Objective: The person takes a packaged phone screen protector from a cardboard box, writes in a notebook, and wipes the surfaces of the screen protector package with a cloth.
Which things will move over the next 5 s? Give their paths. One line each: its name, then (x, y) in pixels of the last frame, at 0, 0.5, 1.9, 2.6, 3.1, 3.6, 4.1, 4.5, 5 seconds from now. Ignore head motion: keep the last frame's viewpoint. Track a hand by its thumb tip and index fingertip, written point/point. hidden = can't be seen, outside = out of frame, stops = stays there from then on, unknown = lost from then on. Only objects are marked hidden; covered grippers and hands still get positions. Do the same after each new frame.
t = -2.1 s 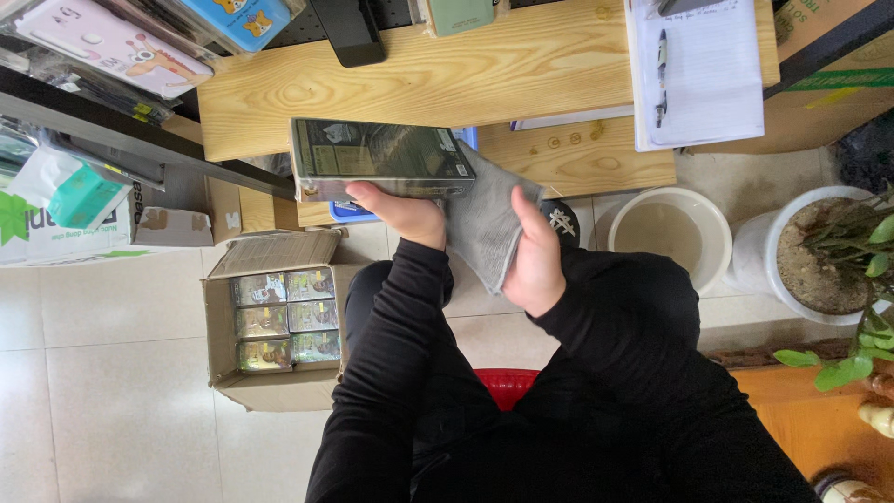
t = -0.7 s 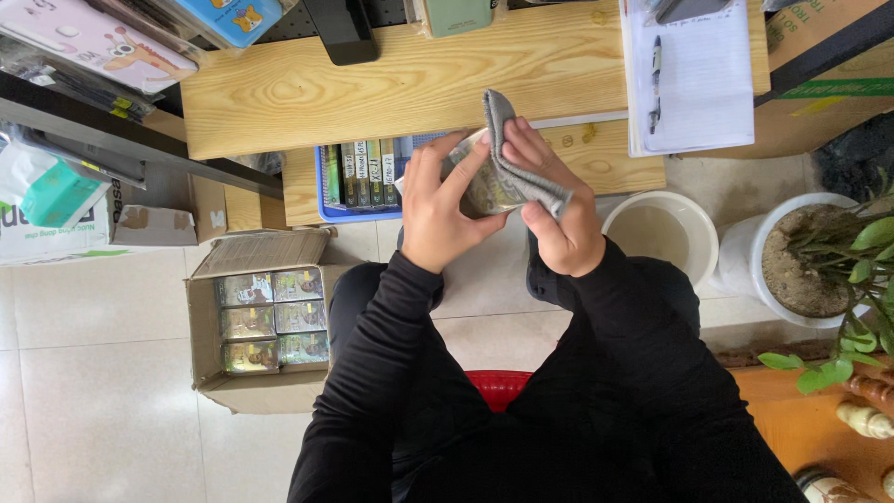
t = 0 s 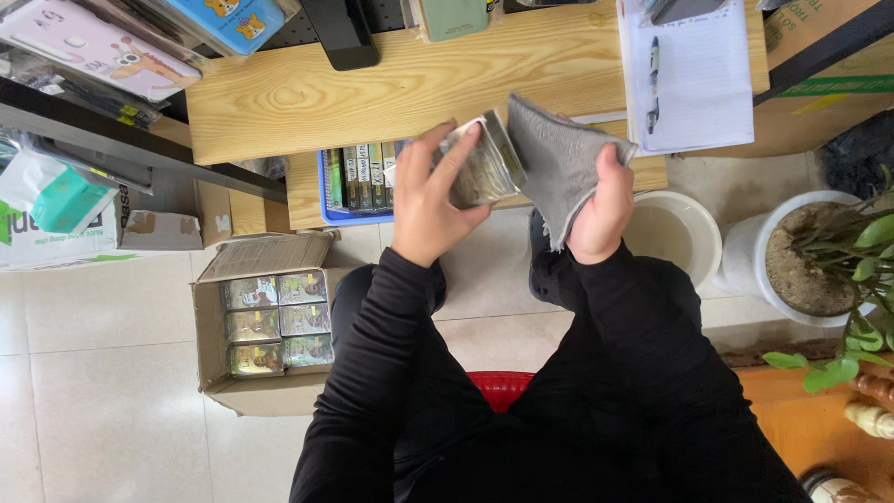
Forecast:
screen protector package box: (478, 165) (469, 175) (485, 179) (437, 138) (511, 185) (461, 160) (433, 138) (443, 142) (468, 168)
gray cleaning cloth: (562, 161) (505, 166) (515, 161) (531, 191) (554, 158) (503, 174) (550, 161) (561, 147) (503, 164)
left hand: (490, 198)/(476, 132) (491, 199)/(478, 143) (499, 196)/(483, 138) (460, 168)/(392, 111) (518, 230)/(502, 145) (488, 200)/(443, 118) (465, 175)/(393, 101) (478, 191)/(409, 107) (496, 199)/(449, 134)
right hand: (590, 156)/(559, 132) (523, 212)/(493, 162) (521, 205)/(507, 144) (588, 189)/(532, 163) (591, 182)/(535, 129) (527, 223)/(486, 169) (601, 118)/(574, 116) (602, 125)/(578, 124) (523, 209)/(502, 156)

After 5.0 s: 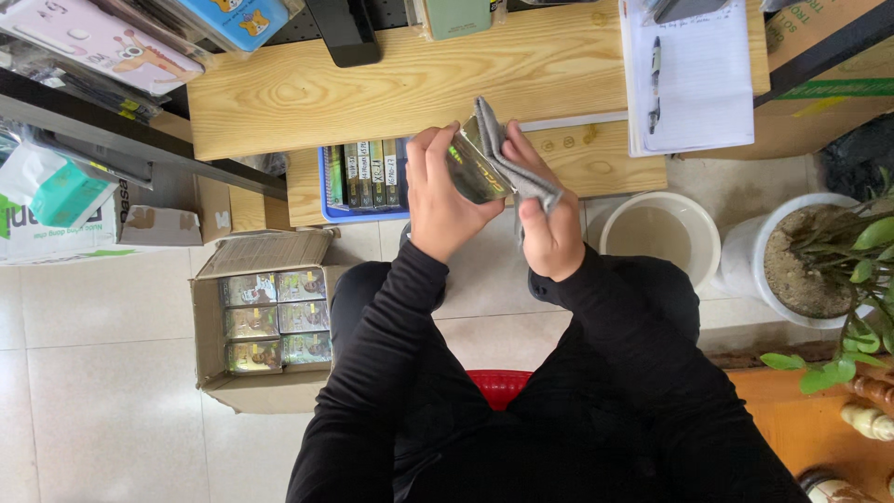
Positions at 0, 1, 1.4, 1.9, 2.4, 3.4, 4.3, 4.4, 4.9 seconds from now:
screen protector package box: (472, 165) (471, 176) (464, 145) (450, 146) (450, 150) (481, 173) (499, 175) (496, 176) (472, 159)
gray cleaning cloth: (508, 161) (554, 174) (586, 131) (568, 82) stops
left hand: (499, 197)/(454, 131) (497, 194)/(501, 147) (483, 189)/(432, 114) (483, 187)/(417, 114) (484, 192)/(417, 119) (478, 213)/(485, 135) (506, 218)/(498, 140) (505, 218)/(498, 160) (491, 194)/(446, 120)
right hand: (528, 206)/(507, 153) (599, 188)/(539, 150) (649, 109)/(598, 100) (592, 83)/(576, 88) (585, 95)/(574, 106) (508, 184)/(505, 144) (559, 151)/(520, 132) (549, 146)/(506, 159) (511, 204)/(490, 195)

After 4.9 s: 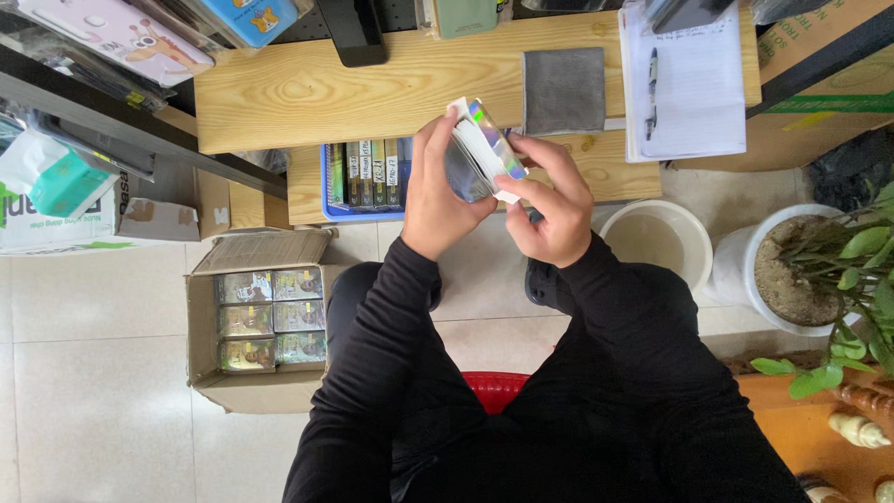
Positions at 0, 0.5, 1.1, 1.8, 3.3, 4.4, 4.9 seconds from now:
screen protector package box: (478, 154) (475, 142) (488, 122) (482, 135) (419, 92) (417, 75) (417, 75)
stack of white-sleeved screen protectors: hidden (467, 144) hidden hidden (565, 104) (419, 129) (413, 126)
left hand: (494, 190)/(453, 114) (500, 177)/(434, 115) (434, 136)/(442, 141) (471, 152)/(429, 147) (420, 136)/(410, 148) (464, 148)/(427, 116) (455, 138)/(418, 108)
right hand: (515, 197)/(494, 188) (489, 188)/(500, 179) (545, 144)/(561, 131) (565, 114)/(534, 107) (597, 103)/(609, 99) unknown

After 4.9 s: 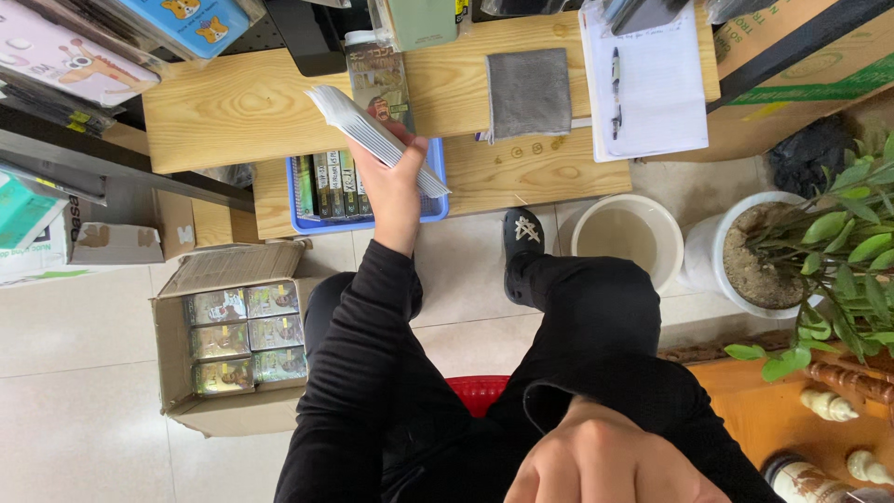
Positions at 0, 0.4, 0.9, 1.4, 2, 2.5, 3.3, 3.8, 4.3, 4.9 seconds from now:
stack of white-sleeved screen protectors: (377, 138) (382, 139) (367, 135) (360, 139) (396, 138) (428, 109) (459, 72) (459, 77) (457, 122) (447, 105)
left hand: (421, 148)/(382, 119) (423, 146)/(384, 122) (414, 143)/(377, 125) (410, 143)/(358, 126) (449, 156)/(390, 129) (469, 145)/(409, 107) (462, 109)/(425, 62) (465, 118)/(426, 72) (455, 141)/(438, 112) (493, 226)/(459, 197)

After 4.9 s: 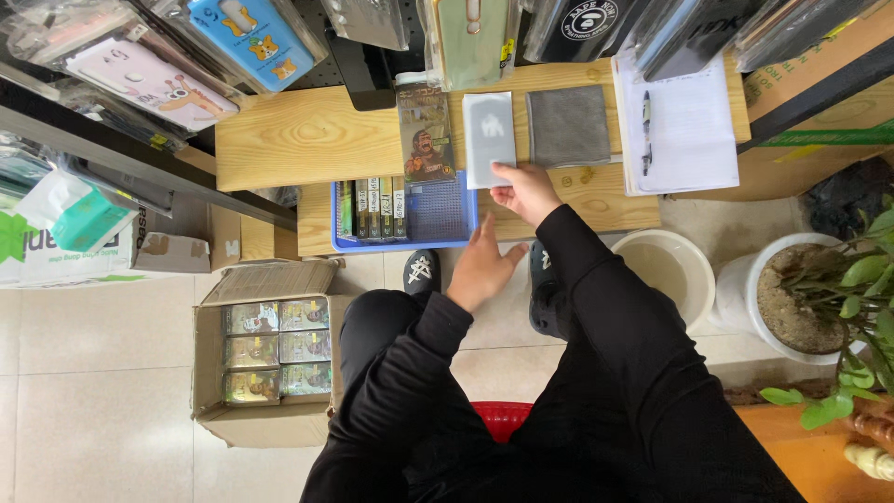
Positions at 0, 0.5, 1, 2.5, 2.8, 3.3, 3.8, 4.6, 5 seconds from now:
single white-sleeved screen protector: hidden hidden hidden (583, 190) (509, 186) (492, 216) (485, 220) (503, 223) (535, 258)
left hand: (525, 252)/(493, 223) (540, 285)/(522, 263) (548, 303)/(533, 277) (307, 294)/(305, 294) (396, 240)/(408, 217) (486, 211)/(524, 195) (465, 219)/(512, 193) (512, 240)/(523, 219) (530, 278)/(543, 266)
right hand: (489, 168)/(501, 175) (499, 154)/(508, 168) (500, 151)/(512, 168) (625, 231)/(624, 237) (547, 235)/(547, 240) (548, 259)/(547, 255) (720, 322)/(720, 346) (542, 162)/(521, 181) (568, 155)/(536, 173)

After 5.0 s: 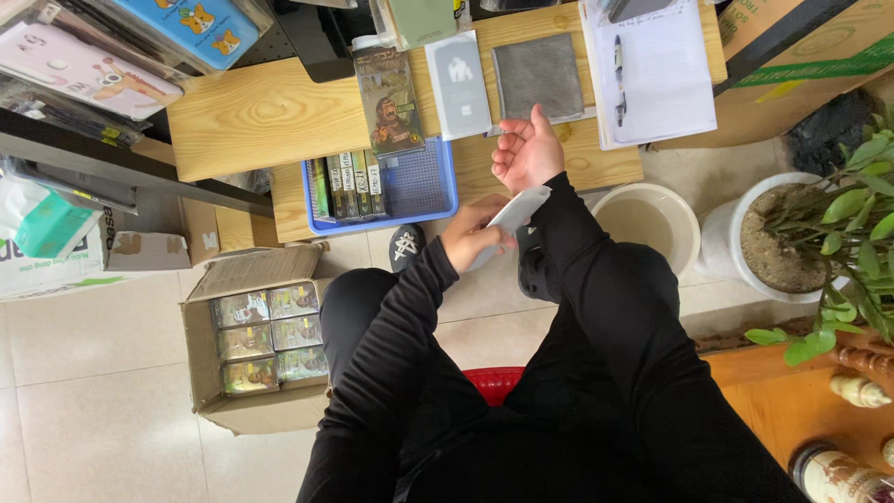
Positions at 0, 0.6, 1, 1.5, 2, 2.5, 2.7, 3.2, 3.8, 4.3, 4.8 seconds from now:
single white-sleeved screen protector: (510, 221) (422, 149) (421, 152) (406, 123) (425, 170) (403, 150) (407, 151) (406, 150) (430, 167) (465, 135) (461, 140)
left hand: (506, 241)/(519, 228) (359, 130)/(456, 116) (367, 122)/(450, 107) (358, 98)/(421, 72) (374, 145)/(457, 133) (355, 133)/(413, 104) (362, 136)/(414, 106) (358, 137)/(416, 107) (381, 148)/(467, 139) (351, 105)/(349, 93) (351, 75)/(346, 73)
right hand: (538, 109)/(506, 132) (460, 181)/(463, 194) (447, 197)/(455, 218) (413, 257)/(426, 263) (453, 194)/(451, 219) (445, 221)/(455, 240) (427, 241)/(432, 247) (431, 248)/(437, 256) (454, 213)/(455, 222) (472, 188)/(465, 187) (472, 187)/(470, 192)

